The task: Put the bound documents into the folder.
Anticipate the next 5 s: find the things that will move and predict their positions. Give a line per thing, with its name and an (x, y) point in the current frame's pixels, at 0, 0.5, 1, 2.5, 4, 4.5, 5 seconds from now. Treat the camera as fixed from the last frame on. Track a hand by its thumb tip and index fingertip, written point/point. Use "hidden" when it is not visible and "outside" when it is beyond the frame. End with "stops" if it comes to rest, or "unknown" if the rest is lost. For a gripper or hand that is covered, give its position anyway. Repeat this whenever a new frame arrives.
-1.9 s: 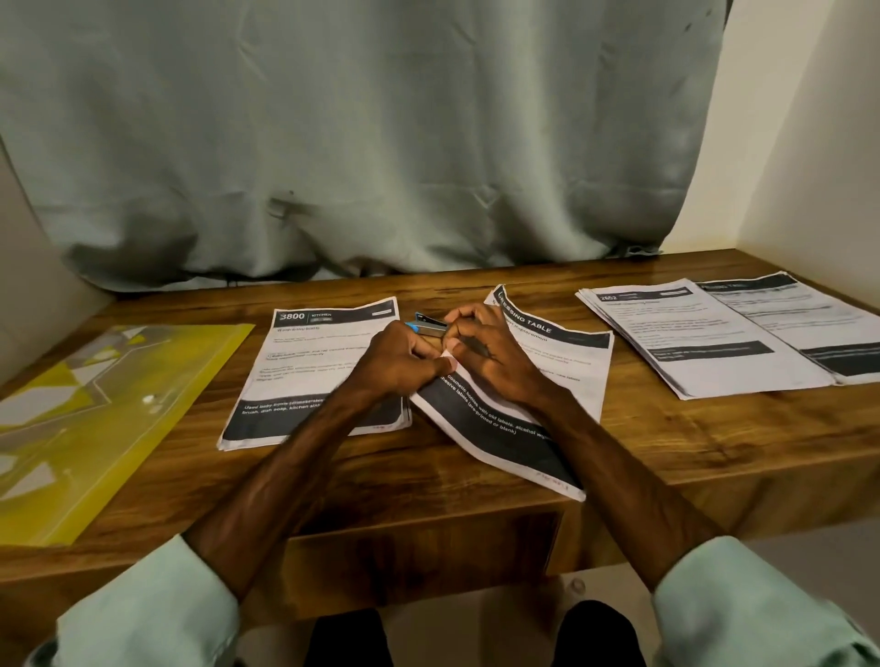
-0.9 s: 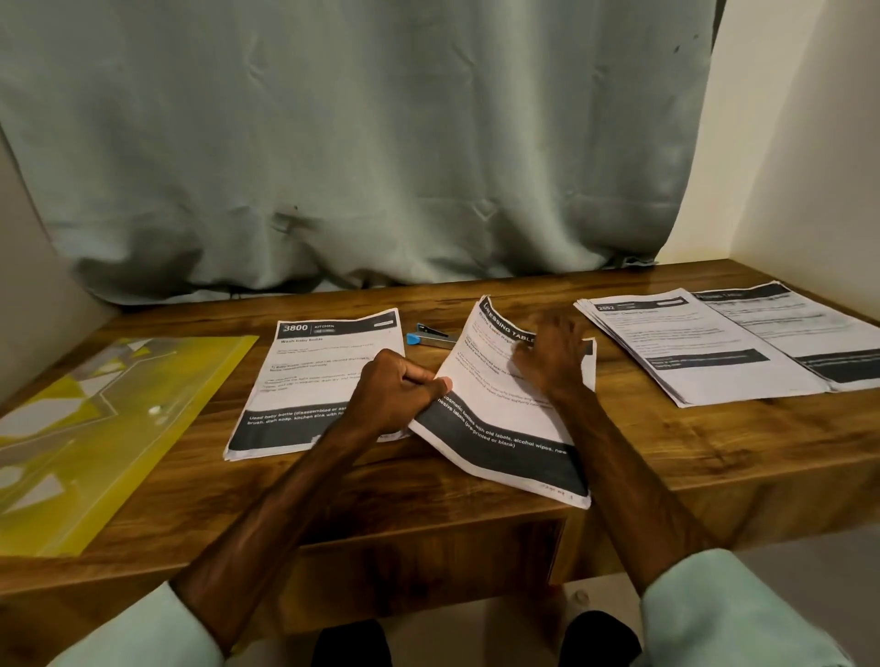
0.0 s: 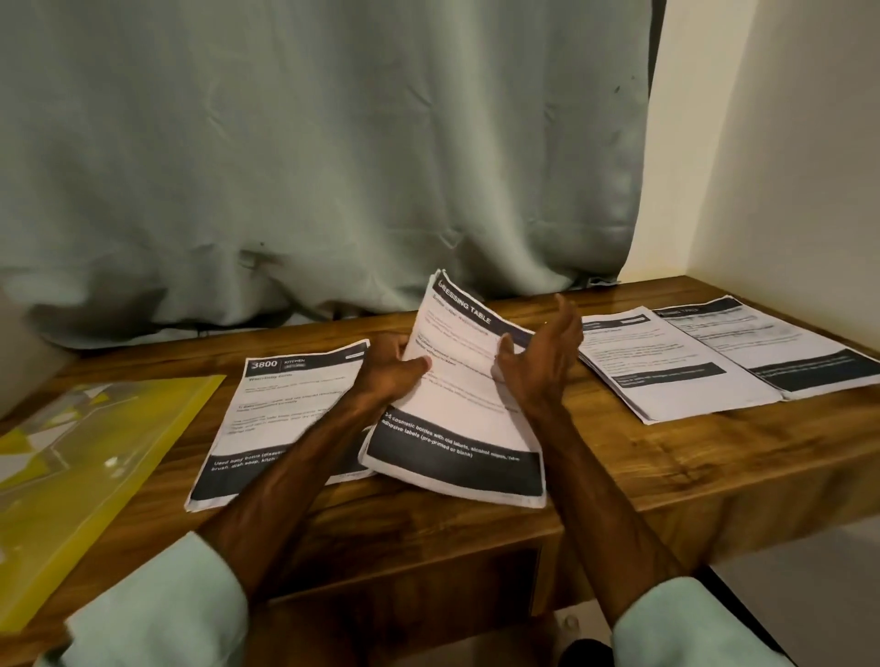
"Dressing Table" paper stack: (463, 395) (457, 311) (508, 313) (484, 436) (474, 468) stops
left hand: (427, 358)/(426, 346) (400, 309)/(398, 295) (455, 321)/(448, 304) (409, 383)/(411, 371) (433, 350)/(427, 350) (431, 350)/(427, 344) (429, 356)/(429, 331)
right hand: (505, 338)/(560, 301) (511, 311)/(513, 301) (561, 324)/(570, 312) (435, 382)/(431, 379) (445, 362)/(434, 366) (446, 363)/(436, 368) (444, 365)/(430, 363)

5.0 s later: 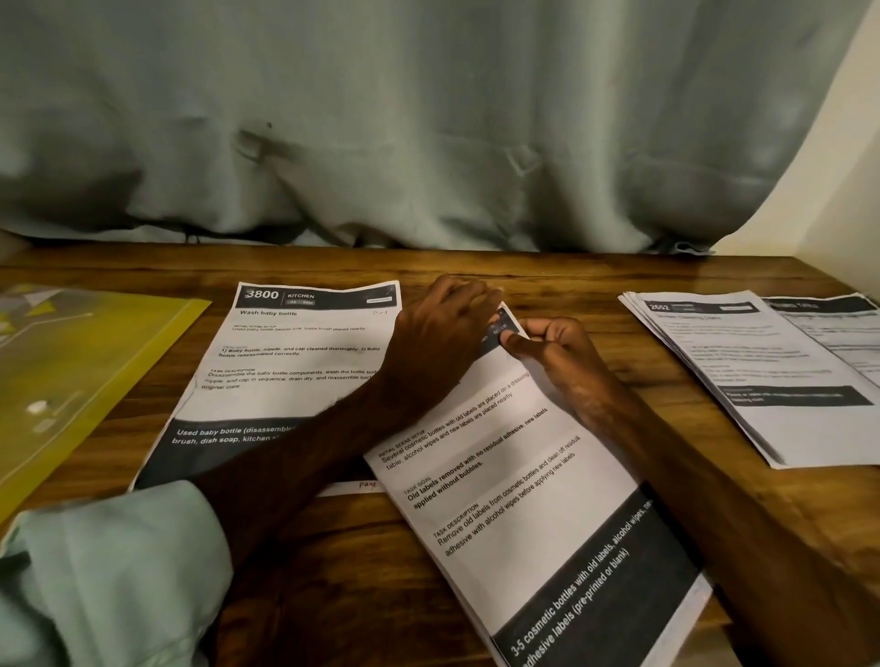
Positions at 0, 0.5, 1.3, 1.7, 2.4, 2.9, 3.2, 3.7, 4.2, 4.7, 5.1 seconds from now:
left hand: (486, 323)/(489, 287) (479, 319)/(489, 296) (500, 301)/(487, 302) (483, 289)/(486, 293) (502, 309)/(496, 297) (500, 310)/(502, 304) (512, 326)/(507, 318) (514, 308)/(515, 298) (509, 307)/(508, 295) (505, 306)/(505, 295) (509, 316)/(511, 303)
right hand: (501, 337)/(485, 333) (503, 336)/(488, 327) (506, 352)/(494, 332) (514, 345)/(504, 320) (513, 342)/(501, 315) (511, 343)/(500, 321) (513, 337)/(504, 321) (514, 341)/(503, 319) (508, 347)/(497, 326) (508, 339)/(495, 327) (511, 325)/(524, 302)

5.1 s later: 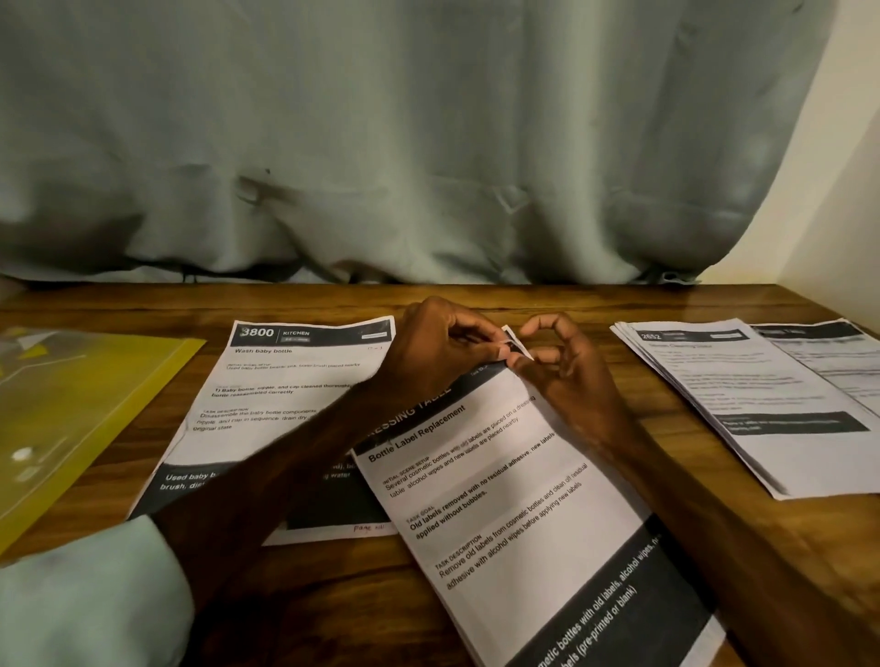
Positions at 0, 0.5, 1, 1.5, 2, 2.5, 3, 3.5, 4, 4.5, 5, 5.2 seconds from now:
left hand: (504, 350)/(506, 337) (500, 333)/(486, 328) (500, 344)/(494, 328) (502, 341)/(496, 335) (500, 338)/(503, 323) (500, 332)/(505, 324) (498, 334)/(502, 324) (499, 331)/(502, 327) (499, 340)/(497, 326) (504, 337)/(506, 324) (516, 339)/(520, 328) (520, 333)/(516, 329)
right hand: (507, 358)/(519, 335) (511, 357)/(502, 351) (508, 358)/(500, 354) (510, 358)/(499, 353) (509, 368)/(502, 357) (517, 355)/(507, 352) (517, 359)/(519, 350) (516, 357)/(520, 347) (522, 352)/(519, 349) (516, 353)/(522, 334) (516, 357)/(514, 346) (513, 359)/(512, 348)

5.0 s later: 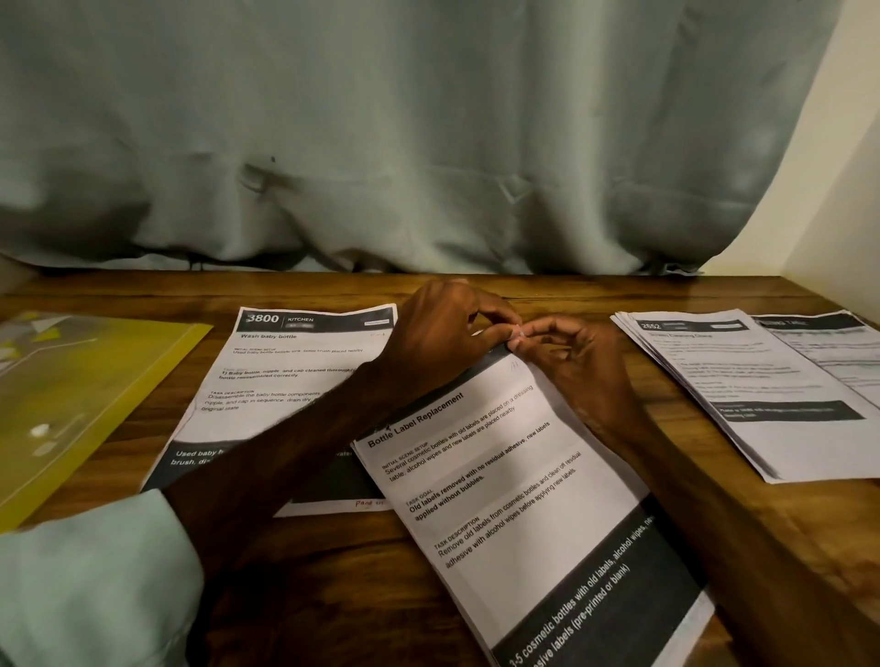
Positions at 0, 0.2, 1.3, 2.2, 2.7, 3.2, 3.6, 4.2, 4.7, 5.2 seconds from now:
left hand: (514, 326)/(519, 316) (518, 320)/(515, 316) (500, 326)/(500, 321) (502, 319)/(503, 314) (500, 325)/(506, 313) (503, 323)/(512, 312) (509, 323)/(521, 317) (482, 340)/(483, 331) (498, 328)/(500, 323) (492, 319)/(499, 316)

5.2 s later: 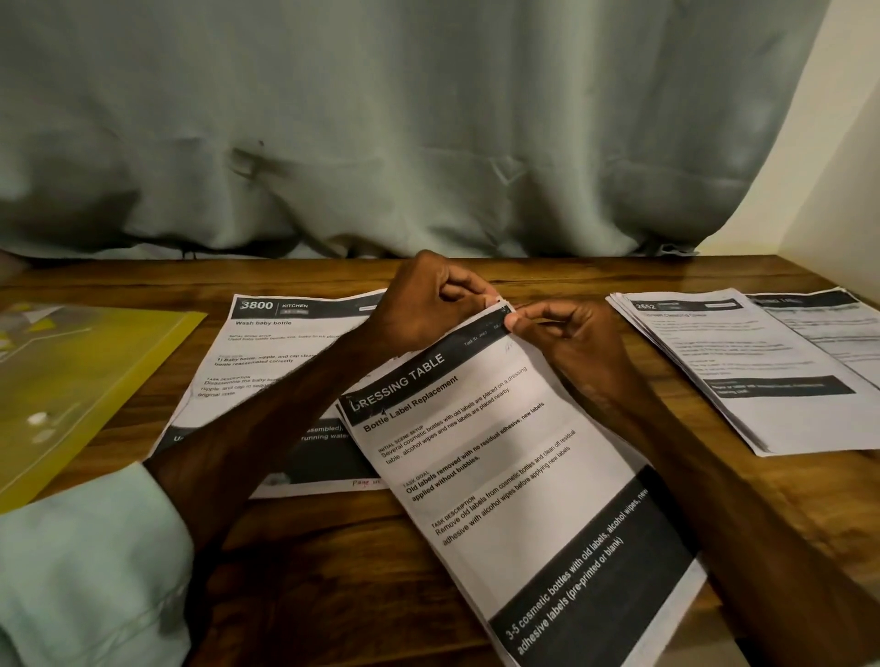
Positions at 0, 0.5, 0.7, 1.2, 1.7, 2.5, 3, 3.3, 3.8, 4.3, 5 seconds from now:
left hand: (485, 300)/(493, 297) (495, 295)/(498, 297) (498, 311)/(501, 299) (495, 306)/(501, 295) (501, 308)/(518, 287) (485, 315)/(481, 295) (483, 313)/(488, 304) (487, 311)/(491, 301) (488, 312)/(489, 298) (489, 302)/(491, 296) (495, 299)/(497, 298)
right hand: (512, 322)/(507, 317) (510, 321)/(518, 315) (510, 324)/(518, 312) (513, 317)/(517, 304) (513, 317)/(512, 309) (500, 339)/(502, 329) (505, 334)/(506, 324) (507, 329)/(505, 321) (510, 329)/(508, 321) (512, 323)/(514, 319) (513, 321)/(513, 313)

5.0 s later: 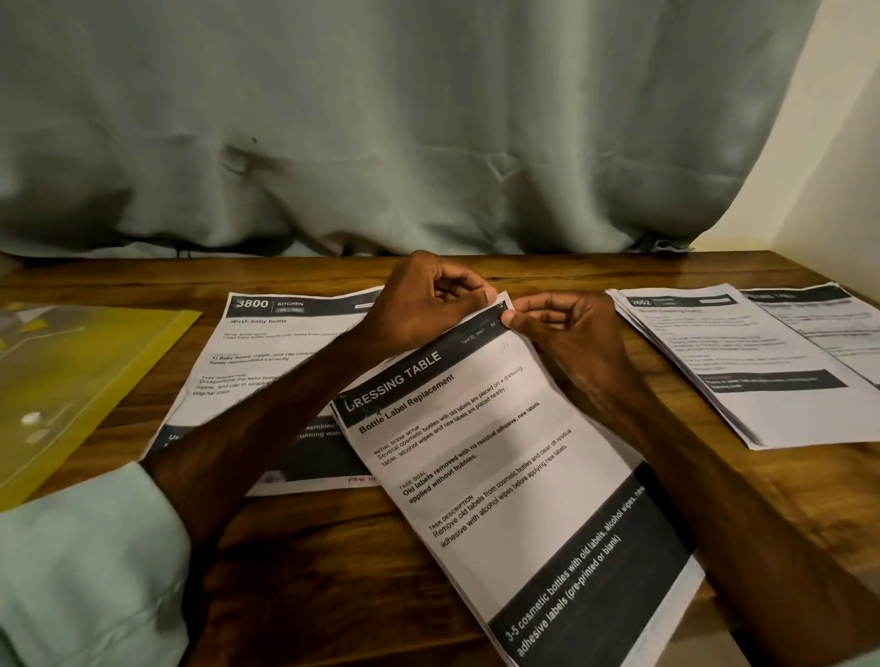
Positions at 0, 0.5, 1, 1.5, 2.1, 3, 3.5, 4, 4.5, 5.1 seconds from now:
"Dressing Table" paper stack: (506, 463) (507, 464) (504, 465) (503, 463) (513, 461) (488, 471) (479, 468) (478, 461) (501, 426) (492, 426)
small blue stapler: hidden hidden hidden hidden hidden (428, 320) (423, 320) (513, 289) (540, 270) (531, 284)
left hand: (490, 296)/(492, 294) (501, 307)/(511, 273) (496, 307)/(506, 279) (500, 293)/(511, 274) (508, 281)/(510, 265) (434, 340)/(430, 368) (425, 333)/(421, 365) (432, 327)/(440, 335) (491, 285)/(487, 292) (494, 283)/(496, 286)
right hand: (508, 317)/(508, 310) (512, 315)/(508, 309) (505, 323)/(501, 312) (508, 312)/(504, 303) (522, 336)/(507, 334) (437, 313)/(448, 303) (440, 332)/(434, 324) (518, 275)/(490, 275) (529, 270)/(517, 264) (505, 296)/(510, 263)

